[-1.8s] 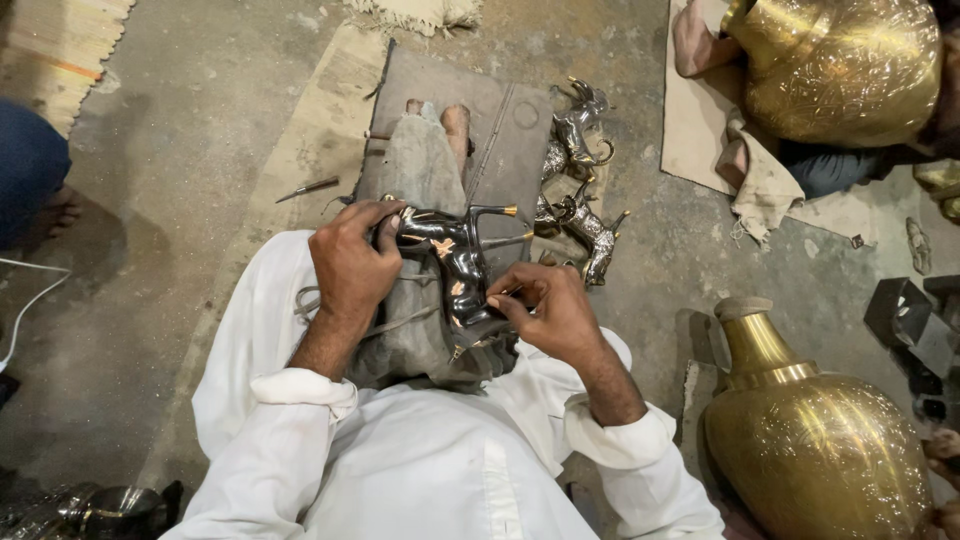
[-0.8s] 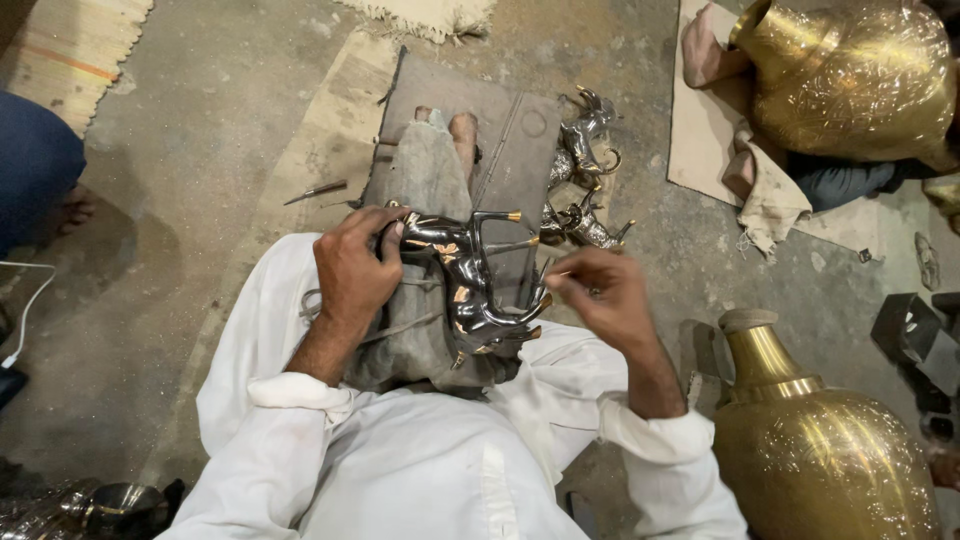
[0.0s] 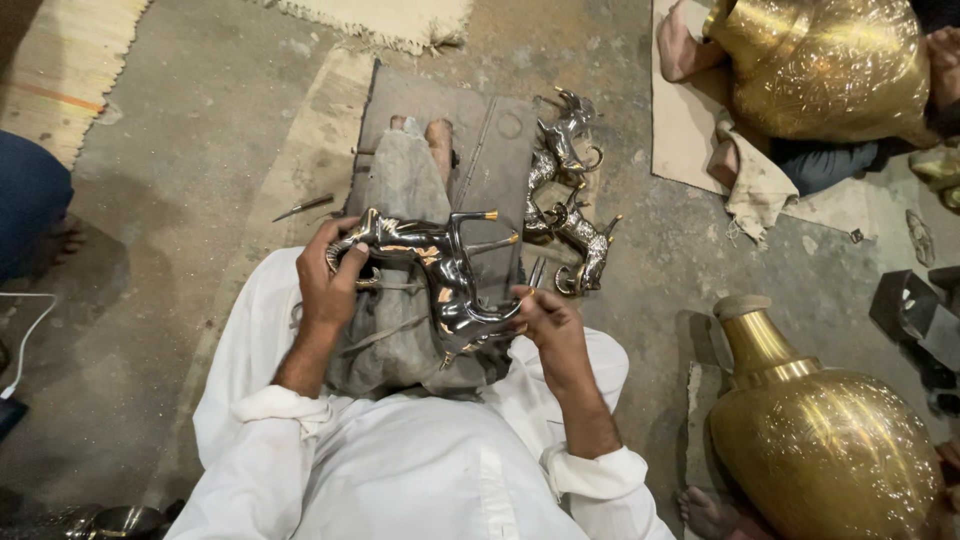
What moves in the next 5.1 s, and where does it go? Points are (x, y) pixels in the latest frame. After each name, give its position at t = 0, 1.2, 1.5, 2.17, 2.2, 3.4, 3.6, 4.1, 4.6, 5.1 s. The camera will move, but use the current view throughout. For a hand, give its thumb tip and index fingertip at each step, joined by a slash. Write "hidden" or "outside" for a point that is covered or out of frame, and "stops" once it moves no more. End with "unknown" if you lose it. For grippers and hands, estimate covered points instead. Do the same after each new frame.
black and gold metal ibex figurine: (441, 262) (498, 284) (489, 279) (491, 276) (490, 273) (492, 273) (490, 271) stops
thin metal engraving tool: (530, 299) (518, 234) (516, 232) (539, 296) (529, 293) (508, 307) (506, 305) (512, 304) stops
left hand: (362, 244)/(359, 220) (465, 240)/(466, 184) (473, 328)/(465, 263) stops
right hand: (530, 300)/(515, 293) (523, 253)/(533, 233) (515, 243)/(526, 225) (504, 302)/(506, 287) (497, 301)/(500, 285) (480, 298)/(482, 286) (481, 302)/(484, 291) (478, 284)/(480, 273) (485, 296)/(485, 287) (477, 295)/(482, 285)

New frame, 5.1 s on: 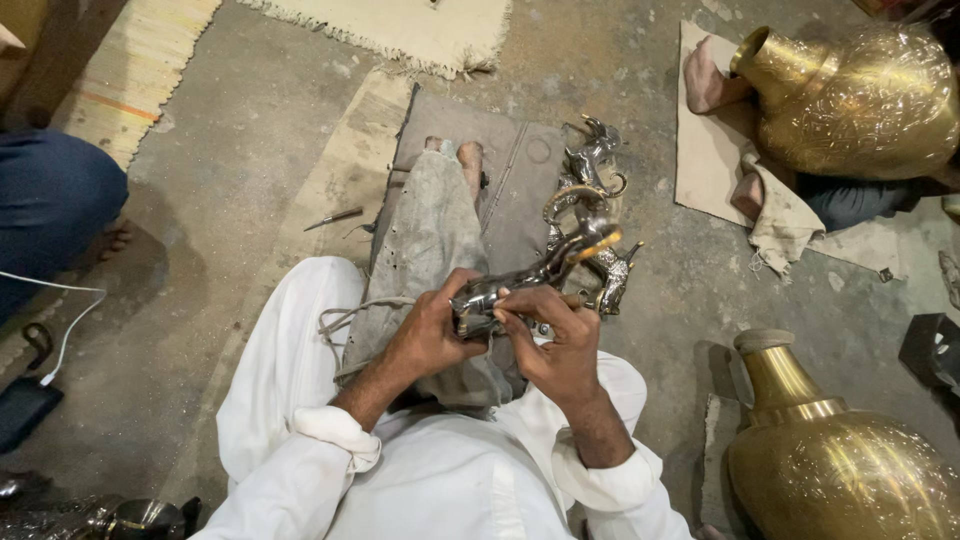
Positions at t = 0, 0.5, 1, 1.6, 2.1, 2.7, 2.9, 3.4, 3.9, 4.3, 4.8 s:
black and gold metal ibex figurine: (509, 283) (498, 251) (486, 249) (484, 251) (485, 250) (485, 251) stops
thin metal engraving tool: (537, 320) (520, 271) (514, 261) (515, 268) (516, 271) (516, 285) (516, 290) (515, 301) (525, 273) (523, 271) (524, 280)
left hand: (485, 346)/(488, 284) (484, 318)/(470, 246) (479, 314)/(462, 247) (479, 312)/(459, 246) (481, 314)/(460, 246) (481, 318)/(462, 247) (484, 316)/(461, 248) (486, 315)/(468, 253) (478, 325)/(473, 250) stops
right hand: (499, 312)/(505, 303) (489, 274)/(491, 261) (484, 261)/(485, 251) (484, 274)/(486, 263) (484, 279)/(484, 268) (486, 291)/(485, 284) (486, 298)/(488, 291) (493, 305)/(489, 300) (492, 269)/(497, 259) (490, 274)/(491, 263) (485, 284)/(489, 277)

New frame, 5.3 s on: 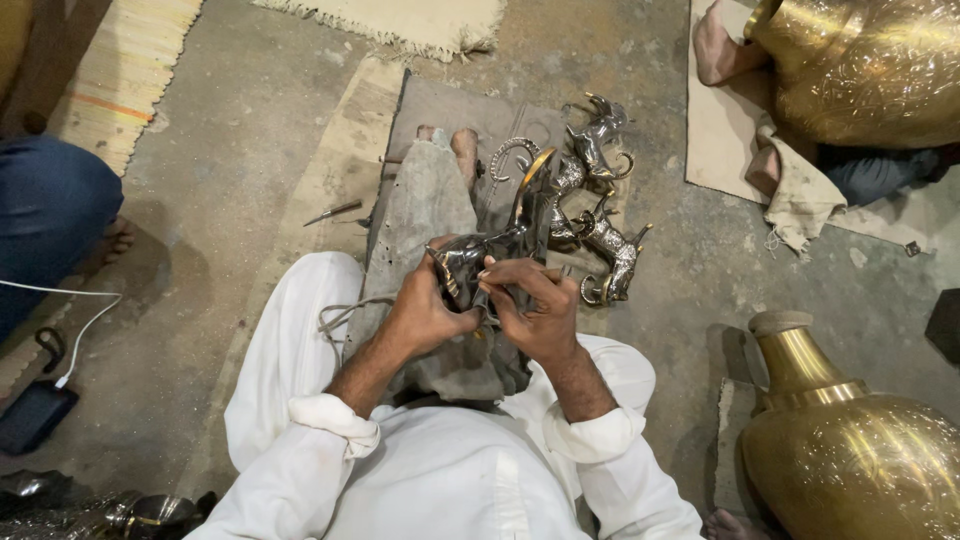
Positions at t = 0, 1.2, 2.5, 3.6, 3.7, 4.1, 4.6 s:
black and gold metal ibex figurine: (494, 247) (505, 271) (535, 307) (464, 308) (456, 308) (446, 307) (439, 304)
thin metal engraving tool: (525, 279) hidden hidden (539, 310) (538, 311) (528, 313) (528, 313)
grey work cloth with strings: (414, 256) (414, 256) (454, 227) (451, 216) stops
left hand: (478, 312)/(462, 239) (482, 325)/(478, 249) (502, 245)/(505, 193) (426, 304)/(447, 280) (409, 293)/(430, 271) (387, 290)/(411, 269) (383, 284)/(410, 263)
right hand: (485, 284)/(489, 277) (531, 291)/(506, 298) (535, 372)/(526, 302) (548, 307)/(552, 293) (547, 316)/(552, 301) (515, 318)/(520, 307) (514, 310)/(518, 300)

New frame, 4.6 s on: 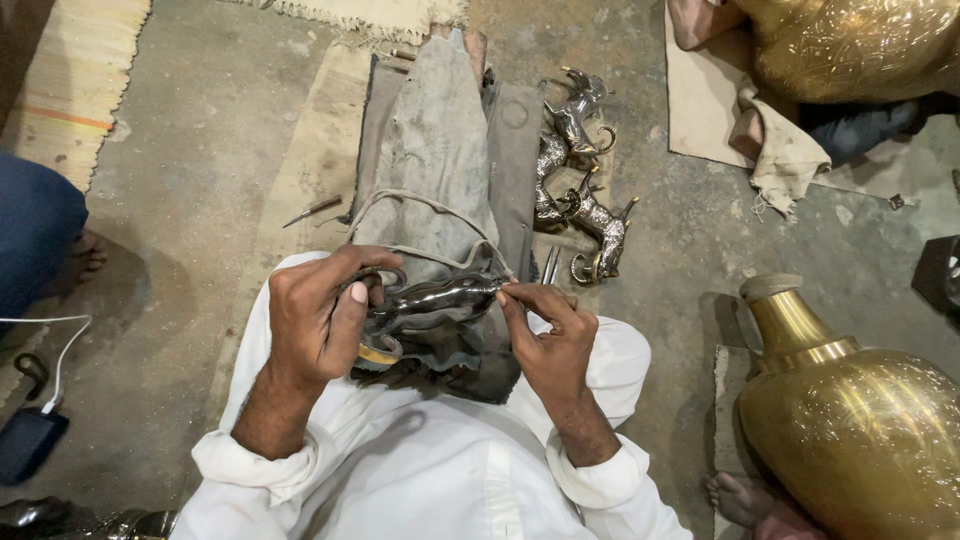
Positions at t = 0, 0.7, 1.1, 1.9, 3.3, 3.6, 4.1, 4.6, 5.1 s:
black and gold metal ibex figurine: (425, 299) (423, 298) (427, 296) (424, 296) (409, 261) stops
thin metal engraving tool: (518, 299) (518, 304) (527, 297) (515, 302) (506, 259) (506, 261) (506, 267) (504, 266) (516, 247)
left hand: (364, 283)/(390, 258) (359, 278)/(389, 254) (361, 277)/(390, 254) (363, 279)/(391, 255) (304, 179)/(345, 186) (302, 177)/(344, 185) stops
right hand: (503, 296)/(507, 286) (505, 304)/(504, 297) (510, 300)/(513, 287) (501, 299)/(504, 290) (486, 252)/(489, 243) (484, 254)/(488, 246) (483, 263)/(485, 254) (483, 270)/(483, 263) (494, 271)/(484, 267)

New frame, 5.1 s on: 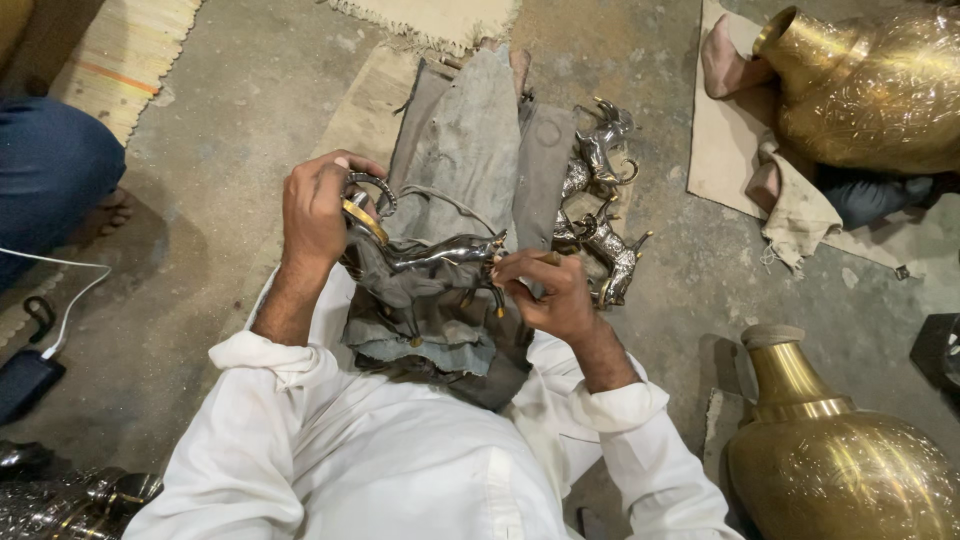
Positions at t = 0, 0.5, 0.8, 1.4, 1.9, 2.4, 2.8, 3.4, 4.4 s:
black and gold metal ibex figurine: (423, 260) (425, 259) (426, 261) (425, 263) (422, 265) (423, 264) (425, 262) (470, 273) (463, 294)
thin metal engraving tool: (533, 261) (527, 260) (523, 265) (522, 287) (519, 288) (524, 268) (517, 291) (572, 243) (533, 272)
left hand: (338, 159)/(379, 177) (337, 160)/(378, 178) (338, 164)/(378, 182) (336, 165)/(378, 185) (335, 164)/(377, 183) (336, 164)/(377, 184) (362, 200)/(358, 206) (395, 320)/(366, 321) (409, 345)/(396, 338)
right hand: (508, 281)/(499, 276) (507, 270)/(502, 262) (501, 257)/(503, 249) (497, 273)/(499, 264) (493, 283)/(496, 276) (506, 289)/(499, 284) (491, 307)/(509, 276) (543, 260)/(555, 227) (512, 259)/(514, 251)

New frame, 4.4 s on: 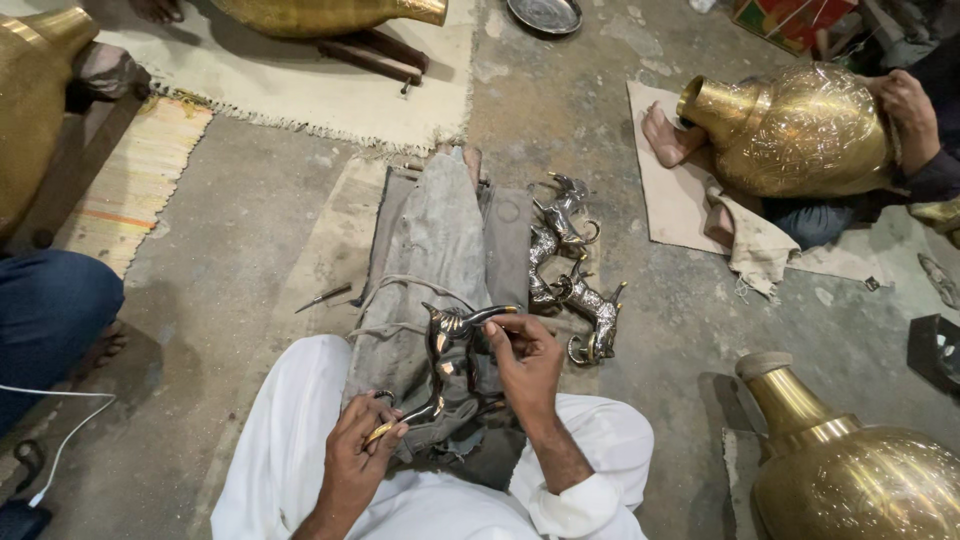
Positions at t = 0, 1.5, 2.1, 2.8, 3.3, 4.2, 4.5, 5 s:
thin metal engraving tool: (514, 334) (513, 340) (510, 335) (507, 346) (505, 352) (506, 360) (511, 369) (512, 380)
right hand: (492, 326)/(493, 318) (496, 331)/(497, 324) (494, 326)/(495, 323) (490, 346)/(491, 340) (489, 354)/(489, 347) (493, 363)/(491, 357) (497, 372)/(495, 366) (501, 386)/(496, 380)

